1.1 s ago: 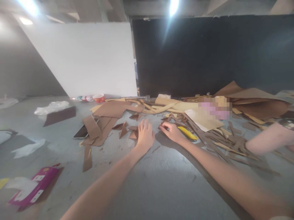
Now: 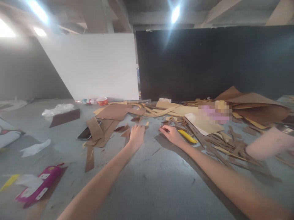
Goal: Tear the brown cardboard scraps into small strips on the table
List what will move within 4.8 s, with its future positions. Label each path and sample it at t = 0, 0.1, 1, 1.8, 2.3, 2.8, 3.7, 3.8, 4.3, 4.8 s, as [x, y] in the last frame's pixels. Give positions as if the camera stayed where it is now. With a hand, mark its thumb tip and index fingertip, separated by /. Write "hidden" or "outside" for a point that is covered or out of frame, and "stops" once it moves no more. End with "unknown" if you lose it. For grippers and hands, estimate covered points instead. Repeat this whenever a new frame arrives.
short brown cardboard strip: [142, 127] [148, 125] [153, 128] [153, 131] [154, 132] [155, 131] [155, 131] [154, 130] [154, 132] [156, 132]
left hand: [143, 131]/[146, 130] [147, 127]/[150, 125] [155, 133]/[149, 130] [158, 135]/[157, 130] [158, 135]/[157, 129] [159, 134]/[158, 128] [159, 133]/[156, 125] [157, 132]/[154, 124] [157, 131]/[157, 135] [157, 131]/[156, 137]
right hand: [160, 129]/[162, 134] [160, 128]/[163, 133] [163, 126]/[163, 127] [162, 127]/[161, 128] [161, 129]/[159, 130] [162, 129]/[160, 129] [162, 128]/[161, 127] [162, 127]/[162, 125] [160, 131]/[159, 130] [158, 133]/[158, 131]

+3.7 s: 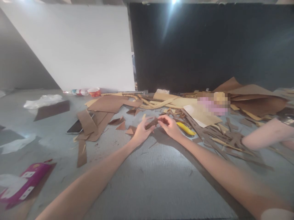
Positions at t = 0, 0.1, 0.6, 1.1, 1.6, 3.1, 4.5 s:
left hand: [156, 126]/[153, 118] [154, 125]/[150, 117] [153, 124]/[154, 127] [154, 124]/[153, 130] [154, 122]/[155, 130] [154, 124]/[155, 130] [152, 128]/[153, 122]
right hand: [159, 121]/[158, 120] [160, 120]/[159, 118] [157, 124]/[156, 123] [155, 126]/[155, 124] [157, 124]/[156, 125] [155, 125]/[157, 129] [158, 120]/[159, 121]

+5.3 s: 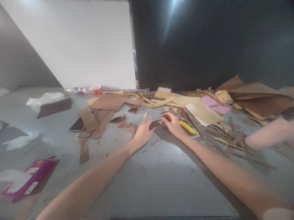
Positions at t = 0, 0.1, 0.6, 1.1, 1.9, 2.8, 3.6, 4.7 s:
left hand: [155, 127]/[158, 121] [155, 127]/[158, 121] [154, 127]/[157, 121] [156, 128]/[158, 122] [156, 128]/[157, 119] [155, 126]/[155, 124] [156, 129]/[158, 127] [155, 128]/[157, 125]
right hand: [161, 117]/[161, 118] [161, 117]/[162, 118] [160, 119]/[160, 119] [159, 121]/[159, 121] [160, 121]/[156, 115] [158, 122]/[158, 122] [158, 121]/[161, 127] [158, 122]/[159, 126]

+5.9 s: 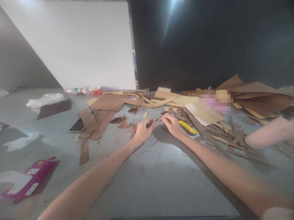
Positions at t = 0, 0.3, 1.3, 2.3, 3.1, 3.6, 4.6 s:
short brown cardboard strip: [150, 123] [150, 122] [153, 122] [154, 124] [154, 123] [154, 123] [153, 118]
left hand: [155, 123]/[156, 122] [154, 121]/[155, 117] [155, 122]/[155, 121] [156, 125]/[158, 123] [155, 123]/[156, 121] [155, 124]/[156, 122] [148, 128]/[153, 121]
right hand: [162, 118]/[161, 123] [160, 119]/[159, 122] [158, 122]/[157, 124] [158, 121]/[159, 124] [157, 123]/[157, 124] [155, 125]/[158, 127] [160, 122]/[157, 123]

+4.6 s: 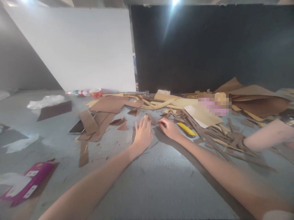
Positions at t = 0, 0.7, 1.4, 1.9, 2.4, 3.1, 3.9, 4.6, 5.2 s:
small triangular brown cardboard scrap: [135, 131] [152, 134] [152, 127] [152, 127] [154, 126] [152, 125] [153, 125] [153, 127] [153, 128]
left hand: [148, 130]/[152, 123] [143, 127]/[147, 120] [154, 126]/[156, 125] [154, 129]/[156, 128] [152, 125]/[152, 126] [152, 123]/[151, 127] [154, 126]/[153, 129] [158, 128]/[155, 127] [156, 126]/[154, 130]
right hand: [160, 124]/[157, 125] [152, 140]/[153, 132] [155, 126]/[158, 132] [156, 126]/[158, 134] [157, 122]/[159, 129] [156, 128]/[153, 126] [156, 126]/[156, 128] stops

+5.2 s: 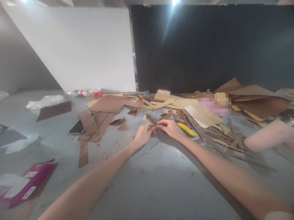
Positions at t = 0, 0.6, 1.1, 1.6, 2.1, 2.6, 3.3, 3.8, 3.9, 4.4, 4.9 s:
left hand: [156, 126]/[154, 130] [157, 127]/[156, 133] [156, 127]/[155, 132] [155, 127]/[155, 131] [154, 125]/[153, 131] [153, 125]/[153, 130] [152, 134]/[158, 130] [152, 135]/[156, 132] stops

